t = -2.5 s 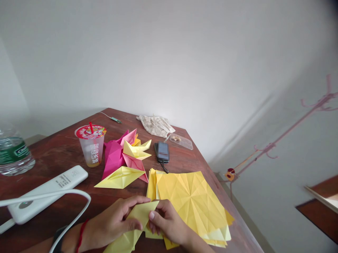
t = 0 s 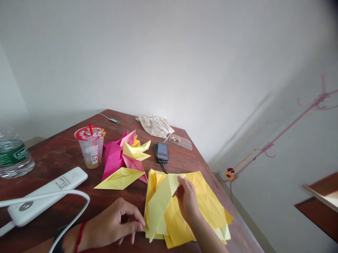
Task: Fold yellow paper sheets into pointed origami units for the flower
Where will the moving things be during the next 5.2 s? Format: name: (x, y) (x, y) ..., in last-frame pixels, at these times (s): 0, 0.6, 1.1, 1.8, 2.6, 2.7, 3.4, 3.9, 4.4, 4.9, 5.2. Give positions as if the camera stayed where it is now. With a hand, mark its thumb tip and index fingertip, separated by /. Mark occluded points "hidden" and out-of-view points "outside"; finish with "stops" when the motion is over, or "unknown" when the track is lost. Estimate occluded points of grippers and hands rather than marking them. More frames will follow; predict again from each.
pale yellow folded origami unit: (161, 201) (152, 221) (143, 224) (144, 223) (145, 212) (145, 211) (144, 214) (143, 215) (143, 221) stops
left hand: (146, 227)/(142, 231) (144, 223)/(147, 195) (143, 226)/(155, 212) (145, 233)/(154, 238) (140, 216)/(155, 205) (136, 215)/(152, 203) (144, 208)/(134, 205) (145, 205)/(138, 217) (145, 213)/(140, 225) (144, 220)/(136, 236) (145, 219)/(136, 234)
right hand: (178, 176)/(179, 188) (164, 189)/(163, 199) (158, 195)/(155, 204) (156, 194)/(153, 204) (152, 205)/(153, 203) (150, 209)/(151, 205) (146, 213)/(152, 217) (145, 214)/(149, 218) (145, 223)/(151, 232) (146, 220)/(152, 229) (146, 220)/(153, 230)

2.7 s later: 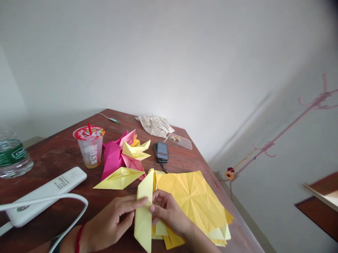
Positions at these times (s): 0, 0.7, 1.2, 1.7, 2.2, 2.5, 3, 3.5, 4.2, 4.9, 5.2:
pale yellow folded origami unit: (144, 211) (143, 214) (142, 215) (142, 222) (142, 220) (142, 221) (143, 220) (144, 214) (145, 214) (143, 215) (141, 202)
left hand: (135, 215)/(152, 203) (143, 208)/(133, 205) (144, 205)/(137, 217) (145, 214)/(139, 225) (144, 221)/(136, 236) (144, 219)/(135, 235) (145, 212)/(141, 225) (144, 203)/(136, 215) (143, 201)/(135, 208) (145, 220)/(135, 232) (144, 207)/(134, 220)
right hand: (149, 209)/(151, 205) (145, 213)/(151, 217) (145, 214)/(149, 218) (145, 224)/(151, 232) (146, 221)/(151, 229) (146, 221)/(152, 230) (146, 217)/(154, 226) (146, 215)/(153, 223) (146, 214)/(154, 222) (146, 216)/(153, 221) (150, 210)/(153, 216)

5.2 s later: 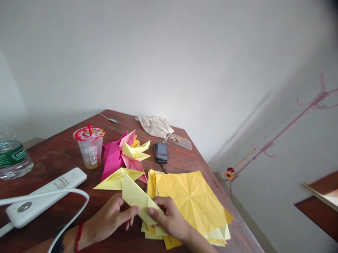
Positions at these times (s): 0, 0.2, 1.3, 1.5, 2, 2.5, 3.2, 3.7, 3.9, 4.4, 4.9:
pale yellow folded origami unit: (140, 202) (138, 193) (143, 201) (142, 198) (142, 196) (143, 194) (143, 194) (139, 189) stops
left hand: (143, 208)/(134, 220) (140, 197)/(136, 209) (139, 206)/(134, 233) (136, 202)/(137, 230) (137, 202)/(137, 230) (140, 200)/(136, 224) (139, 200)/(137, 222) (137, 196)/(138, 216) stops
right hand: (149, 210)/(153, 216) (159, 199)/(158, 203) (153, 207)/(155, 221) (157, 200)/(158, 225) (156, 197)/(159, 222) (157, 195)/(159, 218) (161, 191)/(158, 216) (161, 195)/(153, 206) (162, 197)/(158, 214) (161, 194)/(151, 218) (154, 200)/(156, 215)

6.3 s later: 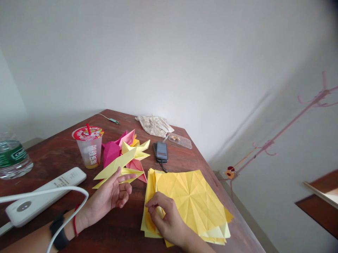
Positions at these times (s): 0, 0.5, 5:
left hand: (126, 169)/(136, 177) (142, 214)/(148, 198) unknown
right hand: (152, 210)/(147, 211) (133, 248)/(132, 201) outside/(133, 232)

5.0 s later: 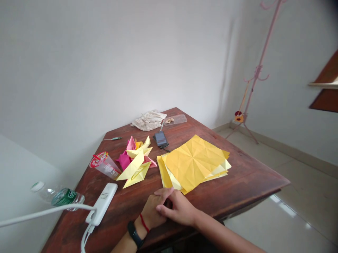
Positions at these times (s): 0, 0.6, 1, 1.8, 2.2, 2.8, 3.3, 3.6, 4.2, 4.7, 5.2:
golden yellow creased paper sheet: (193, 160) (193, 160) (193, 160) (193, 160) (193, 160) (187, 162) (182, 166) (174, 166) (147, 180) (145, 178) (147, 169)
right hand: (157, 211)/(154, 197) (156, 209)/(157, 205) (156, 200)/(157, 200) (169, 200)/(161, 193) (196, 192)/(186, 177) (183, 192)/(178, 186) (182, 179)/(181, 180) (175, 177)/(174, 185) (126, 193)/(130, 202) (146, 170)/(149, 174) (152, 159)/(152, 151)

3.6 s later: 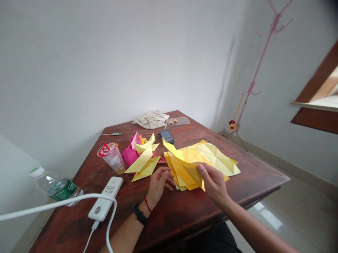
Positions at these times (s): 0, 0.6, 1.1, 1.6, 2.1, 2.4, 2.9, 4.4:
golden yellow creased paper sheet: (190, 159) (163, 172) (156, 171) (158, 163) (158, 170) (155, 168) (156, 167) (160, 158)
left hand: (168, 171)/(171, 170) (155, 166)/(161, 168) (151, 159)/(152, 156) (144, 158)/(148, 160) (141, 159)/(144, 165) (138, 159)/(141, 163) (142, 159)/(145, 161) (148, 160)/(148, 154)
right hand: (198, 166)/(194, 176) (156, 176)/(156, 188) (161, 162)/(162, 166) (165, 152)/(164, 144) (163, 153)/(161, 157) (165, 151)/(163, 162) (160, 160)/(156, 162) (165, 151)/(161, 151)

